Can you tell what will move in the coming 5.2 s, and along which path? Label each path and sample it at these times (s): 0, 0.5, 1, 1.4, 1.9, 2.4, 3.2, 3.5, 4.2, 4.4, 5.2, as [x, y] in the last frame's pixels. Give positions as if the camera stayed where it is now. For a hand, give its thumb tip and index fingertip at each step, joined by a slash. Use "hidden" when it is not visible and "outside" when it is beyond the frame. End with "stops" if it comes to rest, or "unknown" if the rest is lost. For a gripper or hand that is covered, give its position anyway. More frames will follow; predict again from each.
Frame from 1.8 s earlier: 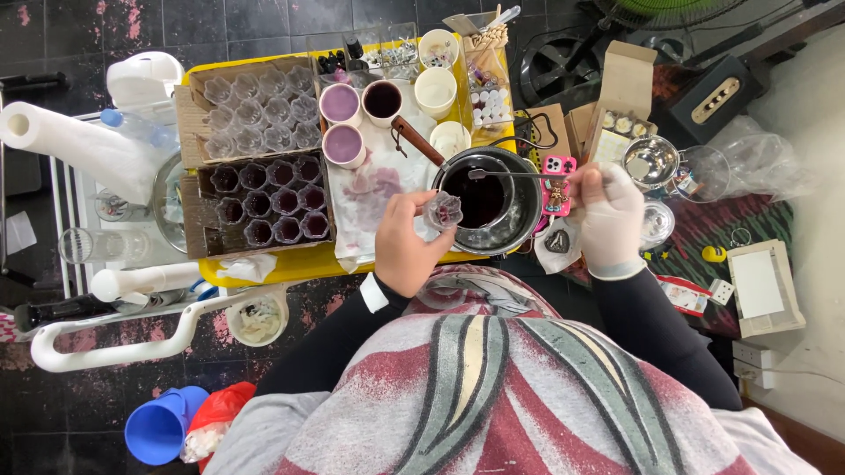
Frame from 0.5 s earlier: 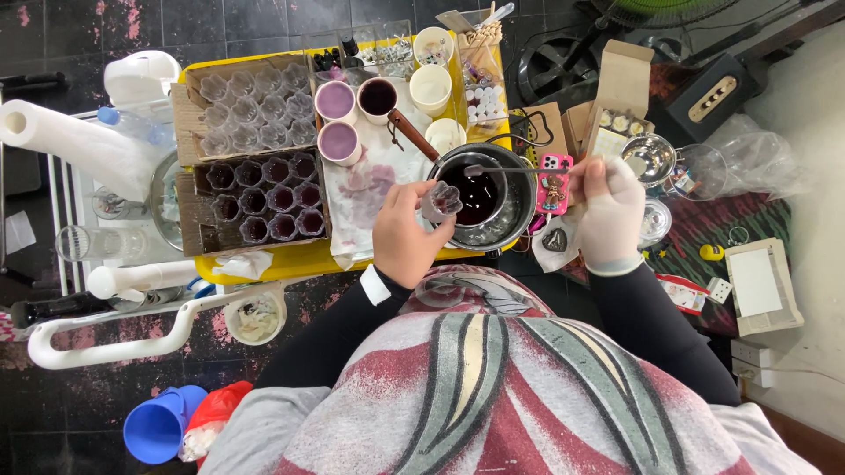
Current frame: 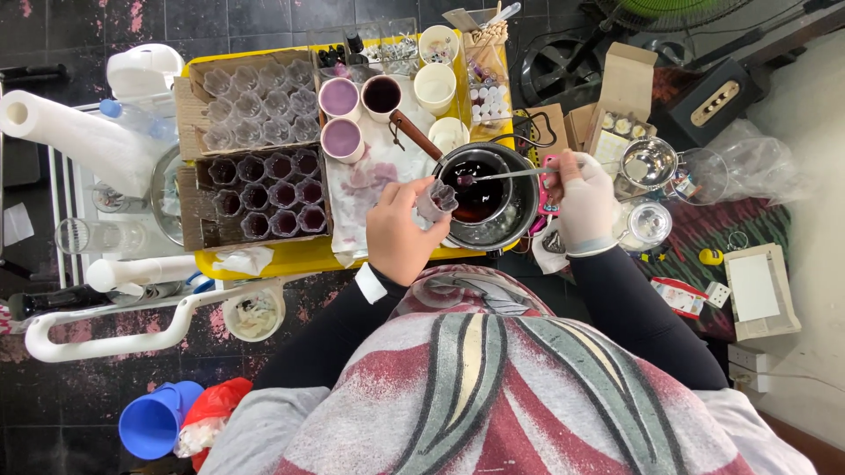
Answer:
small clear faceted glass: [437, 202] [447, 201] [438, 202] [444, 201] [439, 202] [441, 204] [437, 203] [437, 204] [453, 211] [452, 212] [462, 234]
long thin metal spoon: [515, 174] [514, 183] [512, 177] [503, 192] [517, 176] [515, 177] [510, 180] [524, 172] [496, 228] [490, 240] [520, 227]
left hand: [445, 217]/[431, 181] [458, 217]/[443, 179] [445, 216]/[434, 180] [452, 217]/[440, 179] [446, 219]/[435, 179] [449, 222]/[437, 182] [444, 218]/[433, 181] [444, 218]/[430, 182] [465, 224]/[448, 189] [464, 225]/[445, 192] [472, 260]/[472, 210]
right hand: [567, 154]/[552, 166] [578, 176]/[563, 185] [555, 158]/[539, 171] [550, 183]/[539, 194] [554, 163]/[543, 175] [586, 161]/[571, 172] [553, 159]/[539, 172] [601, 155]/[582, 169] [516, 261]/[511, 252] [530, 278]/[511, 271] [562, 246]/[560, 242]

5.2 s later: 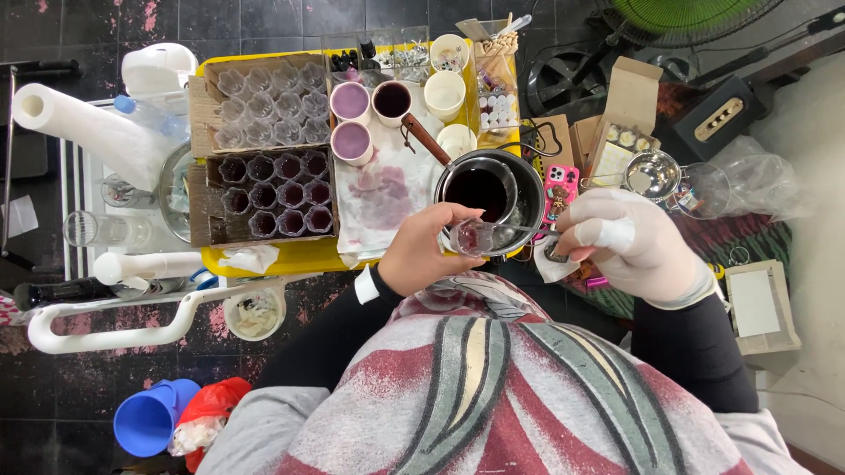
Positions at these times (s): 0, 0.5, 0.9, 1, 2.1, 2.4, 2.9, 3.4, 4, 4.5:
long thin metal spoon: [528, 231] [536, 228] [533, 242] [537, 238] [543, 245] [528, 249] [534, 266] [534, 269] [527, 247] [533, 242]
left hand: [478, 263]/[480, 214] [475, 272]/[481, 222] [482, 270]/[480, 220] [485, 271]/[477, 223] [494, 248]/[478, 209] [488, 242]/[467, 218] [481, 237]/[464, 215] [485, 239]/[470, 218] [478, 236]/[459, 210] [474, 242]/[464, 208]
right hand: [568, 252]/[567, 247] [573, 243]/[582, 237] [563, 262]/[568, 254] [568, 252]/[574, 246] [574, 283]/[579, 266] [560, 286]/[557, 275] [558, 301]/[563, 291] [557, 300]/[563, 289] [560, 268]/[568, 267] [563, 269]/[573, 255]

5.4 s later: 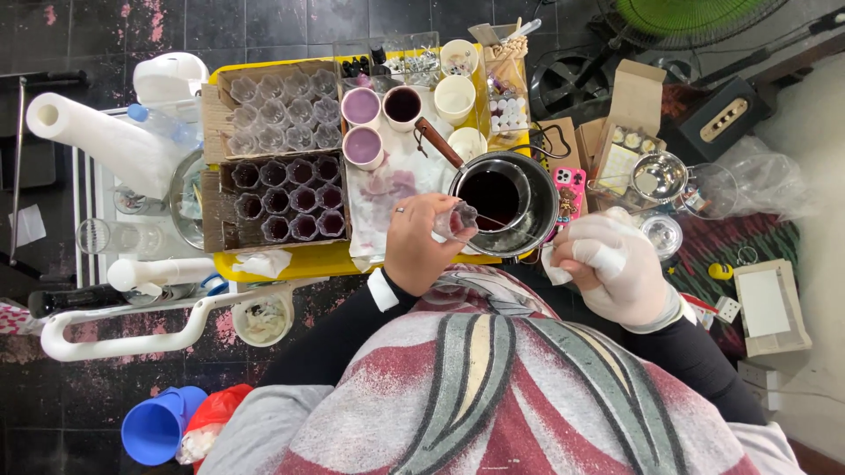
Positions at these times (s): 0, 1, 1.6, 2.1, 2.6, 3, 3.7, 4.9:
small clear faceted glass: [456, 222] [455, 224] [457, 216] [466, 207] [469, 207] [470, 209] [464, 210] [461, 212]
long thin metal spoon: [516, 230] [517, 235] [517, 237] [515, 217] [516, 226] [516, 225] [561, 188] [554, 198]
left hand: [468, 232]/[451, 201] [473, 229]/[457, 200] [477, 230]/[453, 195] [469, 220]/[455, 189] [466, 220]/[459, 189] [468, 219]/[462, 189] [474, 231]/[465, 190] [482, 231]/[462, 196]
right hand: [551, 260]/[562, 257] [549, 267]/[561, 262] [548, 272]/[558, 267] [529, 270]/[535, 257] [530, 273]/[535, 261] [534, 279]/[536, 266] [657, 190]/[627, 200] [651, 214]/[624, 216]

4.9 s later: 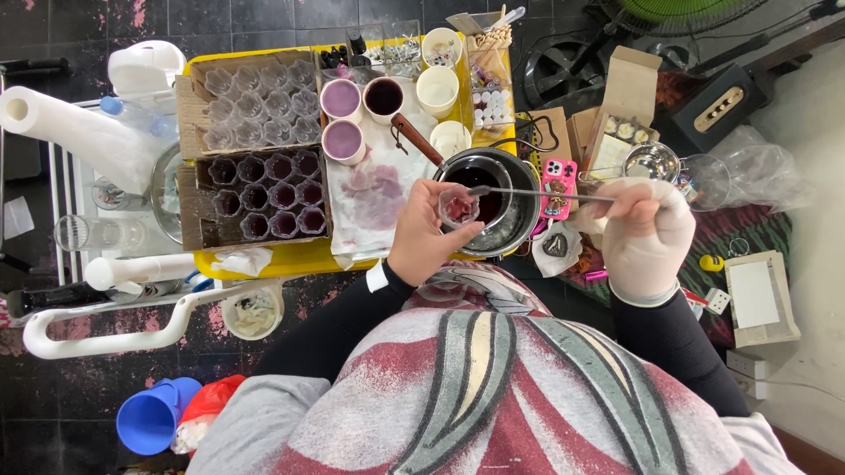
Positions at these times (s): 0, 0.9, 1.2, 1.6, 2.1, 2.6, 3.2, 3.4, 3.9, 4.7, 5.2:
long thin metal spoon: [552, 194] [550, 208] [542, 199] [508, 227] [511, 230] [522, 218] [525, 225] stops
left hand: [478, 227]/[458, 191] [475, 224]/[452, 193] [473, 222]/[448, 192] [465, 212]/[443, 183] [463, 213]/[444, 185] [461, 212]/[442, 187] [476, 221]/[446, 190] [477, 220]/[445, 191] [472, 215]/[444, 190] [471, 219]/[446, 190] [465, 222]/[444, 190]
right hand: [651, 211]/[622, 212] [647, 231]/[618, 224] [605, 250]/[601, 236] [520, 282]/[530, 265] [531, 279]/[536, 270] [532, 270]/[547, 260] [601, 264]/[585, 259] [593, 266]/[581, 256] [585, 263]/[575, 252] [583, 267]/[577, 259] [575, 278]/[574, 260]

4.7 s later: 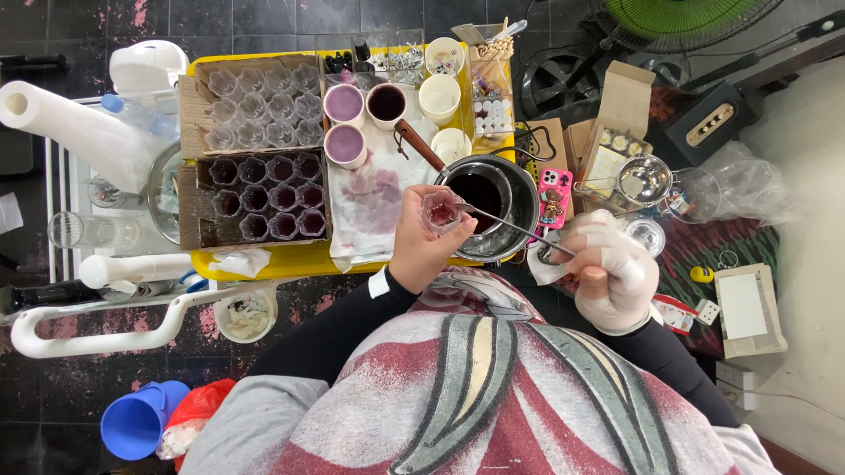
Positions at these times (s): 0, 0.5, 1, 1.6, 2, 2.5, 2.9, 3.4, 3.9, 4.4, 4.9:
small clear faceted glass: [442, 211] [447, 218] [450, 221] [446, 230] [447, 231] [455, 233] [458, 237] [456, 233] [452, 218] stops
long thin metal spoon: [522, 231] [521, 232] [515, 243] [508, 248] [514, 253] [528, 251] [527, 255] [529, 254] [530, 254] [527, 250] [522, 258]
left hand: [470, 224]/[445, 194] [464, 226]/[444, 194] [459, 228]/[446, 200] [456, 234]/[440, 209] [455, 238]/[440, 210] [466, 237]/[451, 211] [473, 238]/[465, 204] [480, 238]/[459, 207] [477, 233]/[455, 199] [477, 234]/[455, 200] [467, 237]/[441, 192]
right hand: [581, 273]/[575, 264] [573, 283]/[572, 265] [557, 291]/[568, 274] [543, 278]/[553, 271] [566, 289]/[567, 277] [589, 284]/[582, 274] [573, 292]/[579, 284] [582, 294]/[582, 282] [578, 304]/[580, 289] [579, 297]/[578, 287] [558, 296]/[565, 292]

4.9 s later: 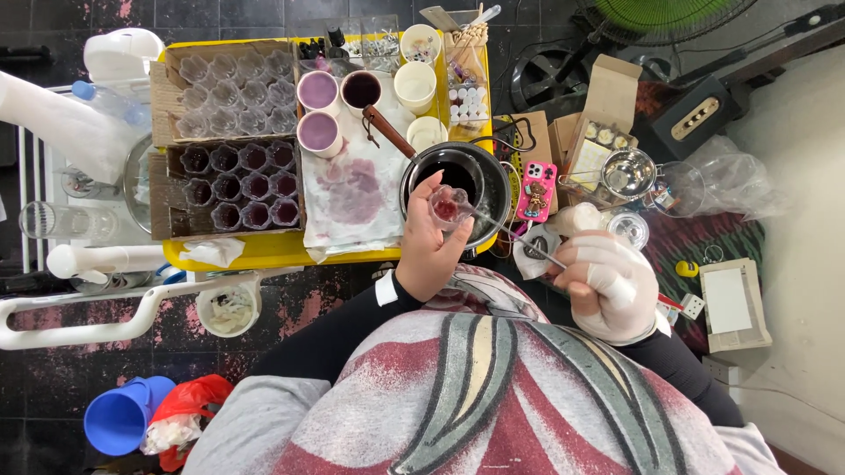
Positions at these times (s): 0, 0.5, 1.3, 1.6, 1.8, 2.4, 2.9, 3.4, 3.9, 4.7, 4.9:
long thin metal spoon: [523, 241] [526, 234] [513, 234] [508, 232] [503, 228] [491, 225] [504, 226] [520, 232] [529, 215] [517, 208] [505, 220]
left hand: [466, 223]/[441, 177] [455, 222]/[443, 183] [459, 225]/[449, 192] [461, 226]/[449, 192] [458, 224]/[446, 191] [464, 227]/[438, 198] [470, 228]/[445, 198] [469, 237]/[456, 196] [474, 239]/[460, 196] [471, 229]/[444, 194] [474, 226]/[445, 193]
right hand: [559, 279]/[566, 276] [559, 274]/[567, 263] [553, 272]/[555, 260] [539, 265]/[546, 257] [536, 263]/[543, 256] [514, 258]/[528, 251] [531, 253]/[537, 247] [553, 265]/[561, 245] [567, 234]/[572, 225] [540, 260]/[553, 239] [528, 268]/[530, 256]

